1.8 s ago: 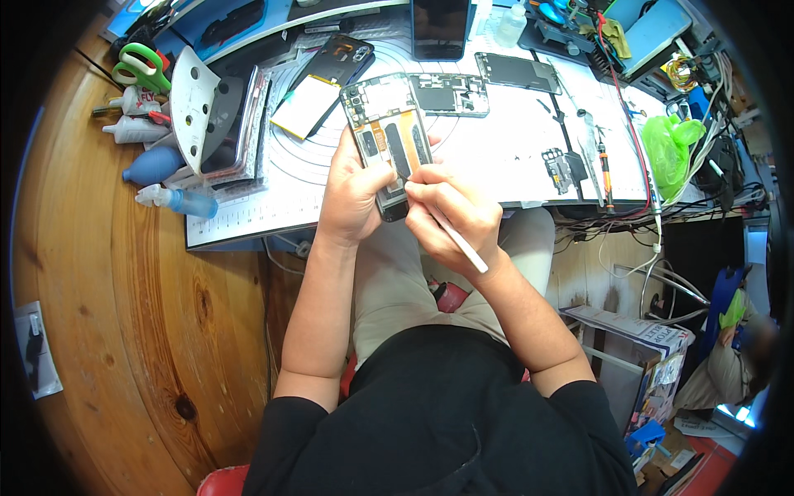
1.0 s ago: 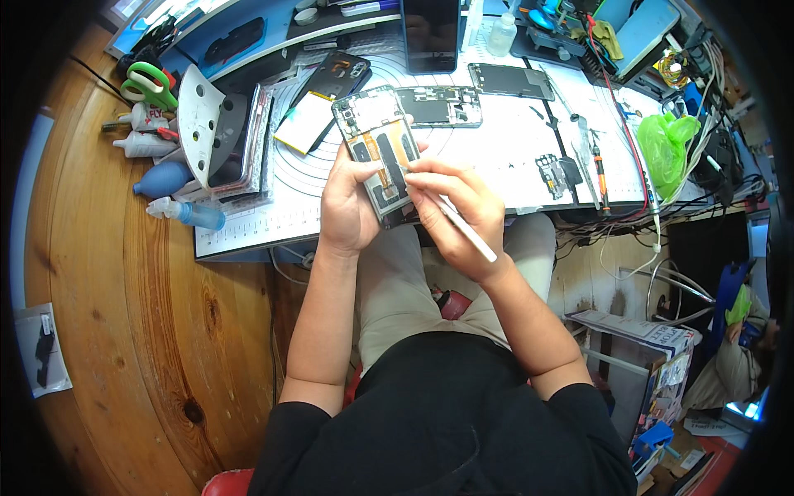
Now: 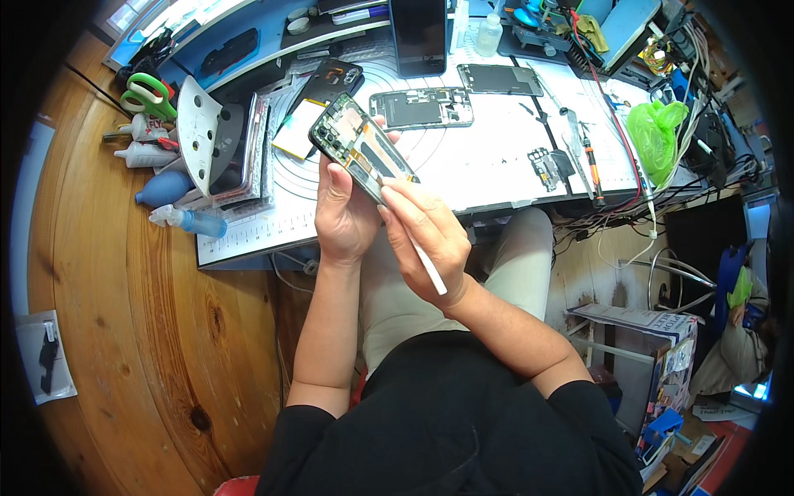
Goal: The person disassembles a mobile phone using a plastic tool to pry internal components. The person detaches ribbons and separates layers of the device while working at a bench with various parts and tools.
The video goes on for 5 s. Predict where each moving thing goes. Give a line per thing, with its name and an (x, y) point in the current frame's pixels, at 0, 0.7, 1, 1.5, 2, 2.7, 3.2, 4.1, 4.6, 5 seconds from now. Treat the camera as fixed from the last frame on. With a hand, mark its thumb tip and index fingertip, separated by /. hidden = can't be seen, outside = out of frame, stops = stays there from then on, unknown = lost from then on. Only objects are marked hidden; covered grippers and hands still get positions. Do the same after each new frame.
opened phone with orange ribbon cables: (367, 150) (368, 154) (369, 158) (374, 160) (370, 157) (380, 162) (393, 161) (388, 159) stops
thin white pry tool: (416, 246) (422, 243) (453, 210) (408, 181) (412, 174) (469, 213) (453, 220) (463, 206) (443, 222) (440, 223)
right hand: (388, 212)/(389, 189) (396, 206)/(397, 184) (418, 183)/(415, 168) (402, 187)/(399, 174) (397, 187)/(398, 176) (429, 198)/(419, 189) (419, 215)/(413, 204) (424, 197)/(424, 180) (409, 193)/(412, 182) (406, 189)/(412, 182)

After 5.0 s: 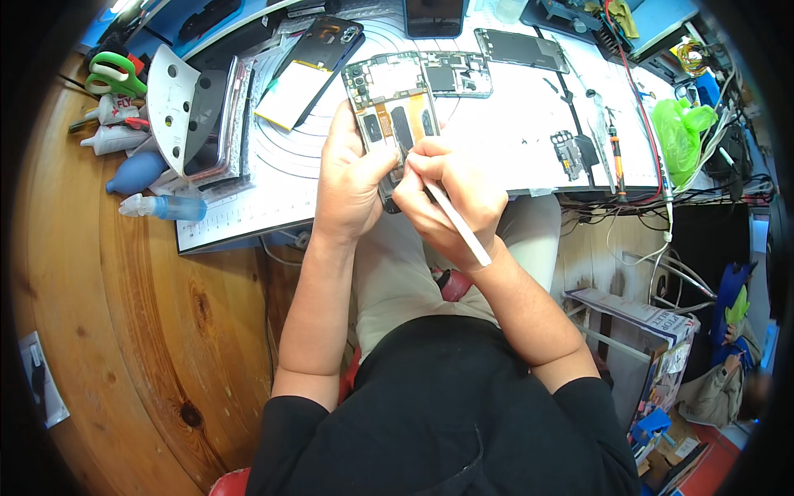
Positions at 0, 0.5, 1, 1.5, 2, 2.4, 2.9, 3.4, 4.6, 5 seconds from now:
thin white pry tool: (449, 210) (448, 209) (451, 222) (470, 186) (473, 156) (477, 143) (515, 171) (460, 196) (444, 199) (404, 196)
left hand: (398, 141)/(386, 90) (396, 142)/(385, 91) (397, 147)/(388, 88) (400, 148)/(386, 90) (401, 151)/(385, 89) (400, 150)/(384, 89) (385, 136)/(384, 81) (373, 117)/(382, 71) (339, 113)/(381, 88) (346, 117)/(379, 79)
right hand: (411, 167)/(419, 160) (412, 171)/(417, 163) (418, 188)/(419, 178) (421, 171)/(425, 152) (429, 158)/(425, 145) (434, 150)/(424, 140) (442, 140)/(434, 120) (432, 158)/(411, 132) (396, 181)/(380, 155) (394, 171)/(393, 168)

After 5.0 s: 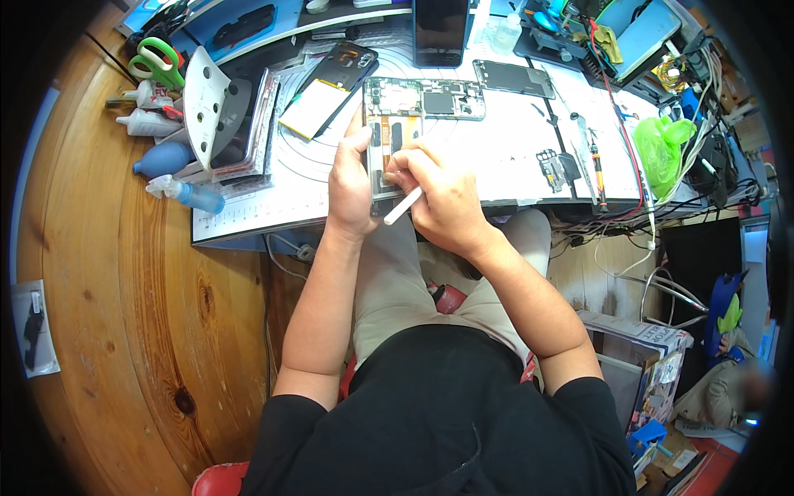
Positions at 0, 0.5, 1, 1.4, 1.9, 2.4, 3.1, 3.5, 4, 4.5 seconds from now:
thin white pry tool: (407, 202) (536, 199) (570, 217) (541, 191) (541, 182) (496, 195) (455, 173) (430, 176) (421, 196) (415, 223)
left hand: (360, 131)/(390, 101) (356, 129)/(396, 103) (355, 128)/(394, 104) (355, 129)/(394, 105) (358, 128)/(399, 107) (361, 131)/(414, 122) (371, 142)/(397, 117) (350, 147)/(390, 116) (356, 138)/(400, 119) (352, 134)/(398, 110)
right hand: (399, 180)/(398, 177) (500, 177)/(491, 165) (533, 203)/(539, 191) (524, 195)/(524, 191) (535, 185)/(533, 174) (462, 188)/(447, 174) (413, 162)/(415, 137) (398, 167)/(403, 153) (392, 184)/(399, 172) (390, 212)/(393, 200)

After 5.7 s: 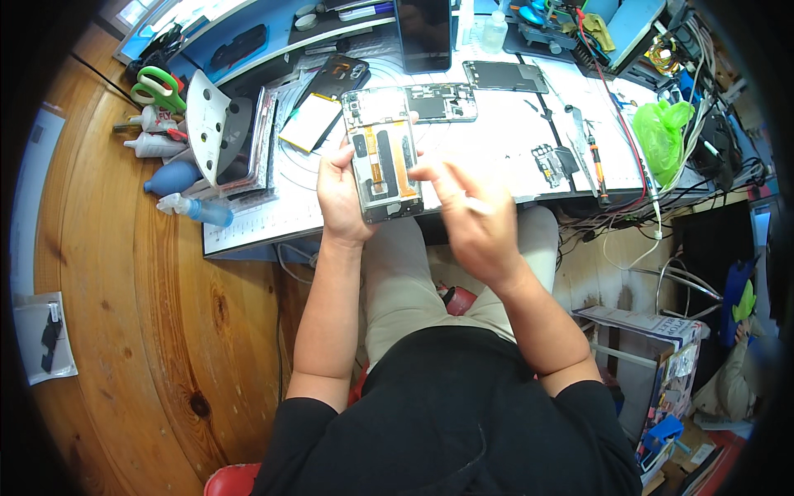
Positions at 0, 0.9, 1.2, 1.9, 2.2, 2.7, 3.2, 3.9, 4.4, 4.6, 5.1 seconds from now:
opened phone with orange ribbon cables: (383, 154) (424, 166) (436, 169) (427, 176) (439, 176) (455, 188) (467, 186) (481, 196) (461, 194) (475, 207) (475, 212)
thin white pry tool: (468, 203) (499, 203) (497, 195) (482, 224) (484, 276) (493, 194) (595, 224) (534, 218) (569, 198) (560, 189) (546, 202)
left hand: (345, 144)/(388, 115) (385, 161)/(432, 146) (405, 177)/(442, 158) (376, 159)/(427, 145) (391, 161)/(448, 151) (415, 172)/(455, 166) (379, 162)/(467, 151) (460, 218)/(479, 157) (464, 209)/(466, 153) (481, 217)/(485, 173) (474, 213)/(488, 170)
right hand: (423, 185)/(415, 176) (444, 205)/(437, 196) (435, 189)/(427, 177) (432, 220)/(422, 220) (437, 258)/(436, 259) (464, 197)/(461, 191) (568, 195)/(531, 204) (503, 201)/(506, 210) (603, 164)/(574, 164) (594, 163)/(568, 155) (551, 179)/(515, 167)

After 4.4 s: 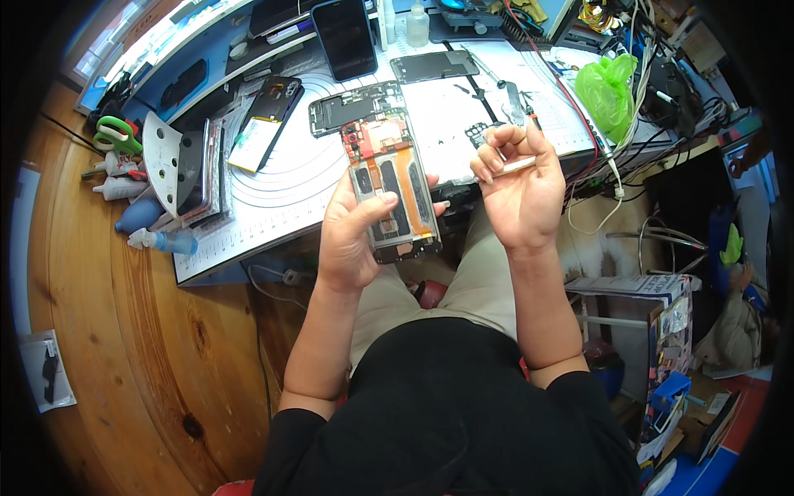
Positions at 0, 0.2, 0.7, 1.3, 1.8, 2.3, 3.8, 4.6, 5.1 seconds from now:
opened phone with orange ribbon cables: (391, 186) (408, 196) (407, 201) (381, 193) (382, 184) (380, 184) (424, 240) (417, 236) (378, 190)
thin white pry tool: (505, 170) (494, 163) (477, 178) (457, 177) (513, 180) (427, 255) (457, 257) (479, 223) (431, 250)
left hand: (392, 199)/(393, 147) (413, 205)/(416, 162) (403, 201)/(417, 158) (381, 201)/(386, 153) (364, 215)/(380, 146) (357, 234)/(380, 145) (378, 253)/(427, 192) (378, 244)/(419, 188) (333, 181)/(364, 147)
right hand: (536, 129)/(503, 135) (525, 130)/(494, 127) (476, 154)/(441, 150) (447, 176)/(443, 171) (496, 174)/(494, 157) (418, 250)/(412, 239) (451, 273)/(439, 265) (459, 228)/(444, 220) (387, 233)/(394, 216)

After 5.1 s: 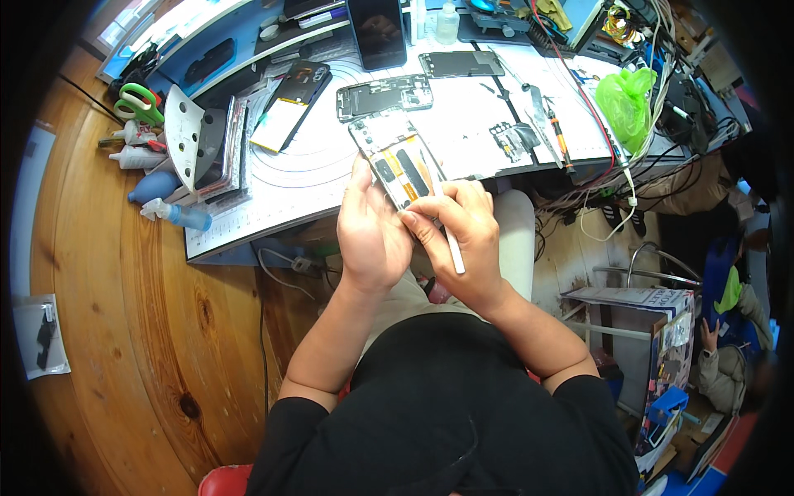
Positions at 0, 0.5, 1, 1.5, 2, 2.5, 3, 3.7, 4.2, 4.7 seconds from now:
opened phone with orange ribbon cables: (403, 177) (375, 177) (375, 181) (388, 185) (393, 191) (407, 202) (411, 201) (409, 199) (417, 219) (423, 223)
thin white pry tool: (452, 241) (497, 170) (507, 177) (513, 172) (543, 161) (538, 229) (528, 222) (519, 247) (558, 206) (521, 266)
left hand: (360, 164)/(392, 134) (334, 165)/(375, 139) (329, 171)/(377, 140) (346, 176)/(377, 138) (361, 182)/(386, 138) (402, 196)/(406, 150) (409, 213)/(404, 160) (412, 215)/(399, 157) (400, 209)/(422, 165) (407, 215)/(420, 172)
right hand: (409, 221)/(417, 204) (478, 144)/(482, 141) (490, 161)/(482, 145) (490, 150)/(489, 140) (513, 135)/(516, 122) (495, 176)/(472, 160) (500, 193)/(455, 216) (478, 216)/(441, 230) (540, 170)/(482, 173) (459, 230)/(454, 224)

